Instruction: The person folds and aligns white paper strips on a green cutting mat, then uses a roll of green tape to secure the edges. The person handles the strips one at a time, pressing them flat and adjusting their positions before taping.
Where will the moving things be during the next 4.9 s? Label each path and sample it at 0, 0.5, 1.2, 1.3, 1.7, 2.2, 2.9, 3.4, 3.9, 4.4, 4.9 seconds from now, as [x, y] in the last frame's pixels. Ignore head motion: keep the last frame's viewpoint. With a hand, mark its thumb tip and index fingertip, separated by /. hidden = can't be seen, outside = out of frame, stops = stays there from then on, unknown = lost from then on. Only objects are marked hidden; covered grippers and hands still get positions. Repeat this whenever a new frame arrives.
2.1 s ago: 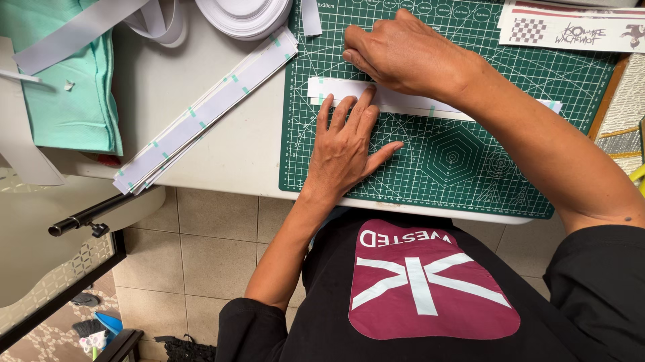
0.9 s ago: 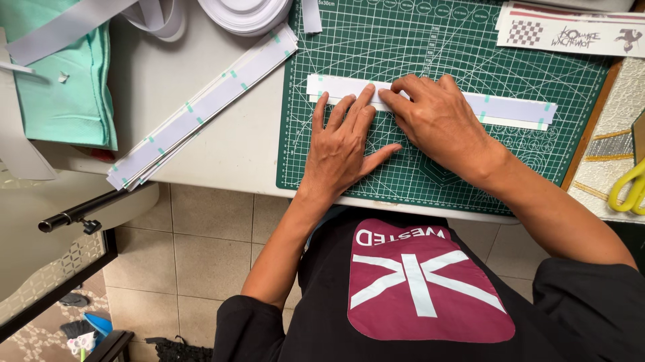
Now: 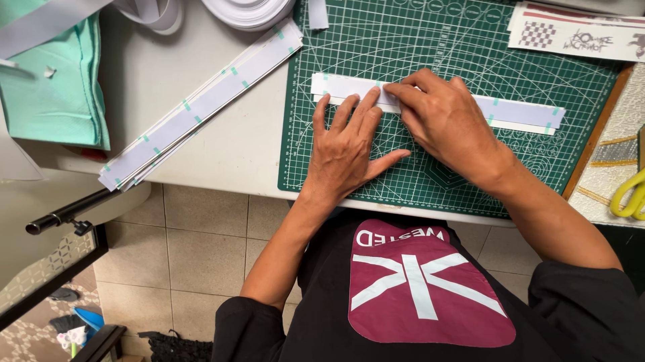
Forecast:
left hand: [409, 158]/[376, 114] [417, 159]/[384, 116] [416, 159]/[383, 118] [416, 158]/[383, 117] [415, 157]/[382, 118] [414, 156]/[380, 116] [403, 152]/[369, 115] [391, 151]/[354, 92] [404, 150]/[366, 114] [408, 153]/[372, 113] [411, 154]/[374, 114]
right hand: [400, 108]/[391, 89] [407, 105]/[390, 88] [409, 100]/[387, 85] [408, 100]/[387, 85] [405, 96]/[386, 84] [404, 98]/[386, 84] [422, 136]/[415, 113] [404, 137]/[396, 118] [383, 88]/[375, 81] [386, 90]/[379, 82] [393, 90]/[383, 83]

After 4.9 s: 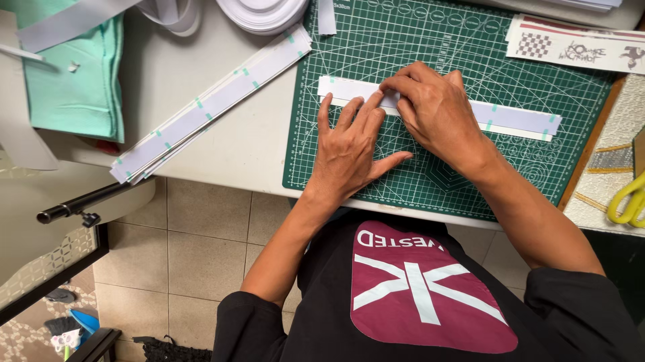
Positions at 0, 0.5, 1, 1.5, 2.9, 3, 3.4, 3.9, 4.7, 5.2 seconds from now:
left hand: [413, 159]/[377, 120] [410, 159]/[374, 121] [408, 162]/[372, 115] [406, 159]/[371, 98] [393, 161]/[375, 111] [384, 147]/[356, 107] [378, 138]/[372, 136] [360, 133]/[361, 132] [335, 131]/[371, 115] [335, 133]/[371, 114]
right hand: [396, 97]/[386, 90] [405, 103]/[387, 89] [394, 116]/[383, 91] [402, 124]/[386, 91] [391, 127]/[408, 117] [394, 125]/[410, 116] [389, 134]/[407, 122] [410, 109]/[418, 97] [378, 91]/[376, 68] [379, 89]/[378, 69]

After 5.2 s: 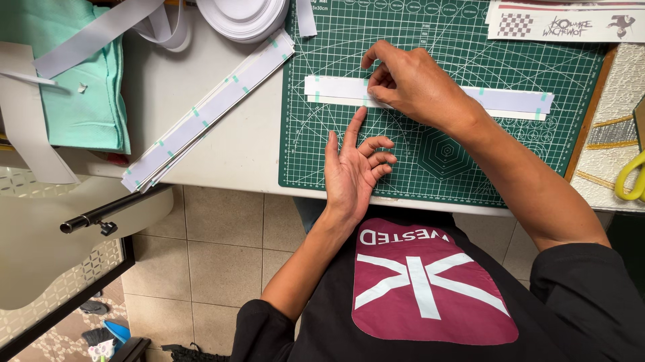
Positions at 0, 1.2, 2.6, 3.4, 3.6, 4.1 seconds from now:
left hand: [332, 132]/[367, 111] [331, 134]/[368, 112] [363, 91]/[361, 85] stops

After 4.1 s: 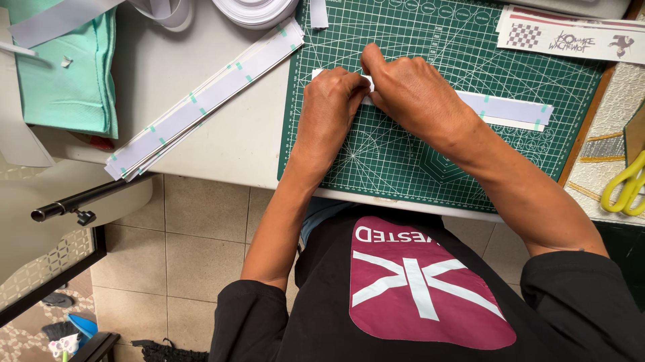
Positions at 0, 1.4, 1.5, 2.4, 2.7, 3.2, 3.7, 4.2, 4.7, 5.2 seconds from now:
left hand: [367, 89]/[365, 84] [368, 87]/[368, 82] [370, 88]/[368, 81] [369, 90]/[367, 85] [367, 89]/[365, 84] [353, 85]/[353, 80] [344, 84]/[344, 77] [407, 175]/[404, 167] [390, 316]/[398, 304] [421, 317]/[428, 311]
right hand: [371, 87]/[374, 69] [375, 93]/[376, 68] [381, 96]/[377, 69] [393, 119]/[376, 99] [393, 117]/[374, 96] [381, 113]/[367, 93] [400, 171]/[392, 149] [457, 181]/[461, 180] [465, 178]/[468, 176] [470, 179]/[473, 177]

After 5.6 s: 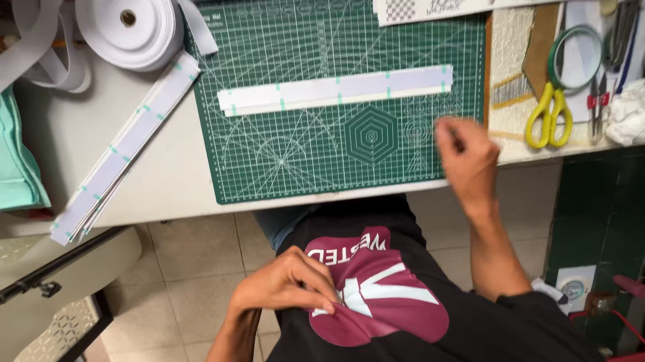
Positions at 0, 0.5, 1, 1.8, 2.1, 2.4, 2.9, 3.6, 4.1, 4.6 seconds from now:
left hand: [334, 310]/[341, 302] [335, 302]/[340, 295] [428, 77]/[432, 55] [424, 74]/[428, 58] [446, 102]/[444, 90] [446, 104]/[440, 98] [450, 106]/[443, 100] [455, 105]/[448, 97] stops
right hand: [442, 125]/[442, 118] [456, 80]/[457, 58] [450, 80]/[452, 60] [466, 85]/[477, 69] [470, 100]/[489, 74] [467, 100]/[486, 79] [462, 104]/[470, 96] [464, 100]/[474, 97] stops

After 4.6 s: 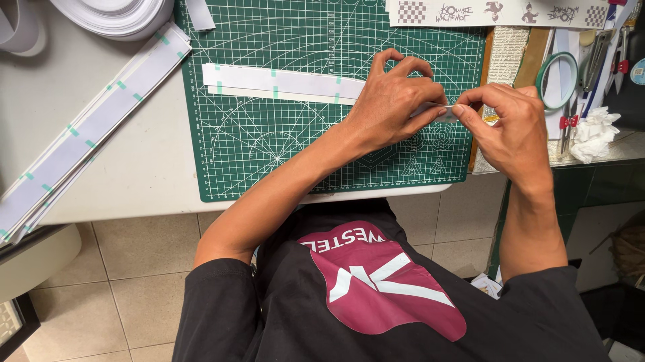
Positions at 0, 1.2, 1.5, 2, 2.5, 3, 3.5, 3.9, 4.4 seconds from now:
white ribbon-and-paper strip with green tape tabs: [333, 88] [330, 87] [331, 88] [332, 88] [332, 75] [332, 76] [333, 77] [334, 79] [336, 81]
left hand: [446, 112]/[439, 106] [431, 75]/[426, 69] [429, 64]/[428, 62] [430, 71]/[426, 63] [429, 68]/[427, 57] [429, 69]/[426, 57] [430, 72]/[427, 59] [432, 74]/[430, 61] [434, 74]/[431, 62]
right hand: [453, 108]/[462, 107] [452, 79]/[467, 54] [449, 81]/[454, 62] [446, 74]/[449, 61] [443, 79]/[450, 72] [445, 77]/[452, 65] [448, 77]/[451, 68] [447, 74]/[449, 69] [447, 70]/[448, 65]

